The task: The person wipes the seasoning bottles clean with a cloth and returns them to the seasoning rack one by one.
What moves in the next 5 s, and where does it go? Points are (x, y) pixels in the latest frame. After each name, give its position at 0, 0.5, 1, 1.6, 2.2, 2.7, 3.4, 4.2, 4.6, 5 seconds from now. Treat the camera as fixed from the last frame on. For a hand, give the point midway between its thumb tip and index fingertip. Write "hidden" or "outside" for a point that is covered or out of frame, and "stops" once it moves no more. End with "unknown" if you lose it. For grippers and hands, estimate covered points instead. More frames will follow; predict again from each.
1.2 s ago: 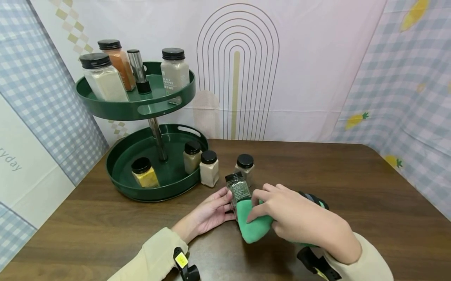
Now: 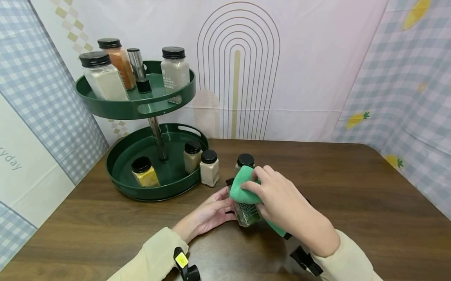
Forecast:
green cleaning cloth: (247, 188) (253, 205) (261, 213) (255, 185) (237, 190) (241, 189) (242, 187) (239, 182) (237, 188) (236, 196)
glass jar of green herbs: (245, 208) (236, 194) (238, 195) (238, 195) (229, 193) (219, 178) (223, 188) (221, 187) stops
left hand: (240, 191) (237, 187) (236, 186) (237, 185) (230, 183) stops
right hand: (254, 192) (262, 205) (270, 210) (253, 181) (240, 192) (248, 191) (252, 192) (249, 186) (246, 194) (247, 200)

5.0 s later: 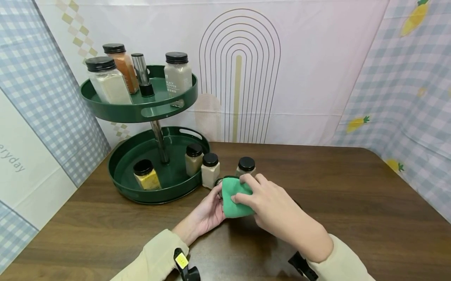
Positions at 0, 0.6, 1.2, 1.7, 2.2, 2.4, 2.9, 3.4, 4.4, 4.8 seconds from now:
green cleaning cloth: (237, 198) (235, 219) (239, 216) (242, 227) (257, 184) (254, 191) (257, 206) (254, 189) (255, 188) (251, 192)
glass jar of green herbs: (221, 189) (230, 189) (231, 188) (232, 191) stops
right hand: (248, 203) (246, 217) (249, 211) (251, 219) (262, 186) (261, 190) (265, 203) (261, 188) (262, 190) (259, 193)

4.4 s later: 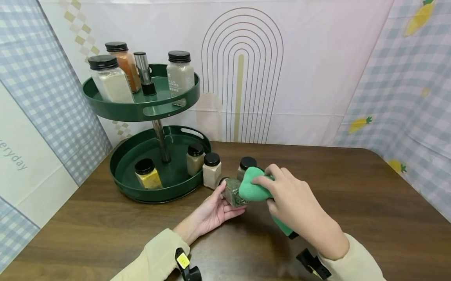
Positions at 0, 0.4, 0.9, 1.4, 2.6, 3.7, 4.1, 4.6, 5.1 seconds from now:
green cleaning cloth: (257, 188) (252, 192) (254, 199) (256, 185) (237, 221) (243, 207) (248, 216) (246, 195) (242, 213)
glass jar of green herbs: (233, 192) (231, 191) (232, 191) (233, 191) (232, 189) (227, 188) (232, 189) (223, 186) (232, 186)
right hand: (264, 190) (261, 194) (264, 202) (262, 190) (245, 219) (254, 205) (258, 214) (251, 198) (250, 211)

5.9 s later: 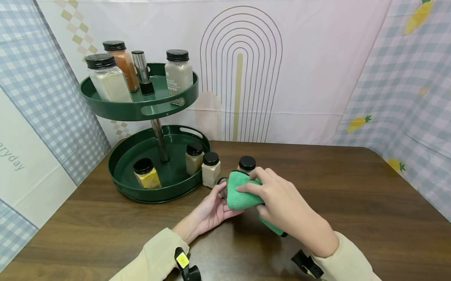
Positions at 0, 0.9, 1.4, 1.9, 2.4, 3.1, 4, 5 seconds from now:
green cleaning cloth: (244, 194) (251, 189) (265, 186) (258, 199) (258, 198) (270, 190) (253, 200) (246, 205)
left hand: (235, 184) (234, 184) (232, 184) (226, 180) (227, 181) (229, 182) stops
right hand: (253, 193) (265, 188) (275, 184) (266, 195) (265, 193) (273, 181) (259, 179) (250, 188)

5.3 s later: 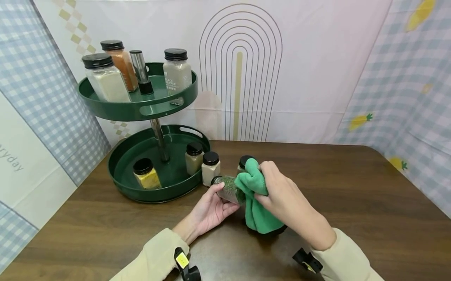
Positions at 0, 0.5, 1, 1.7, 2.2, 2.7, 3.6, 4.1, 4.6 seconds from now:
green cleaning cloth: (256, 199) (263, 196) (261, 197) (260, 214) (271, 185) (261, 192) (272, 208) (274, 196) (256, 209)
right hand: (259, 183) (265, 180) (264, 183) (256, 196) (274, 179) (262, 184) (266, 194) (276, 189) (253, 201)

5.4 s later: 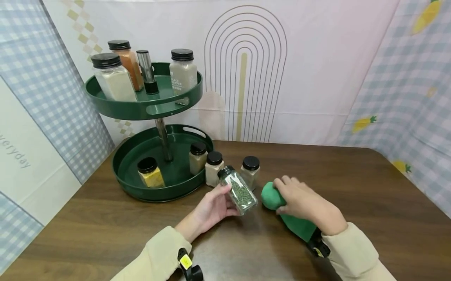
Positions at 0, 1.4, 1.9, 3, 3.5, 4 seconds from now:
glass jar of green herbs: (237, 190) (127, 158) (147, 165) (177, 170) stops
left hand: (236, 182) (139, 151) (157, 159) (178, 168) (173, 153) (238, 172)
right hand: (278, 198) (193, 187) (176, 199) (197, 187) (223, 179) (276, 211)

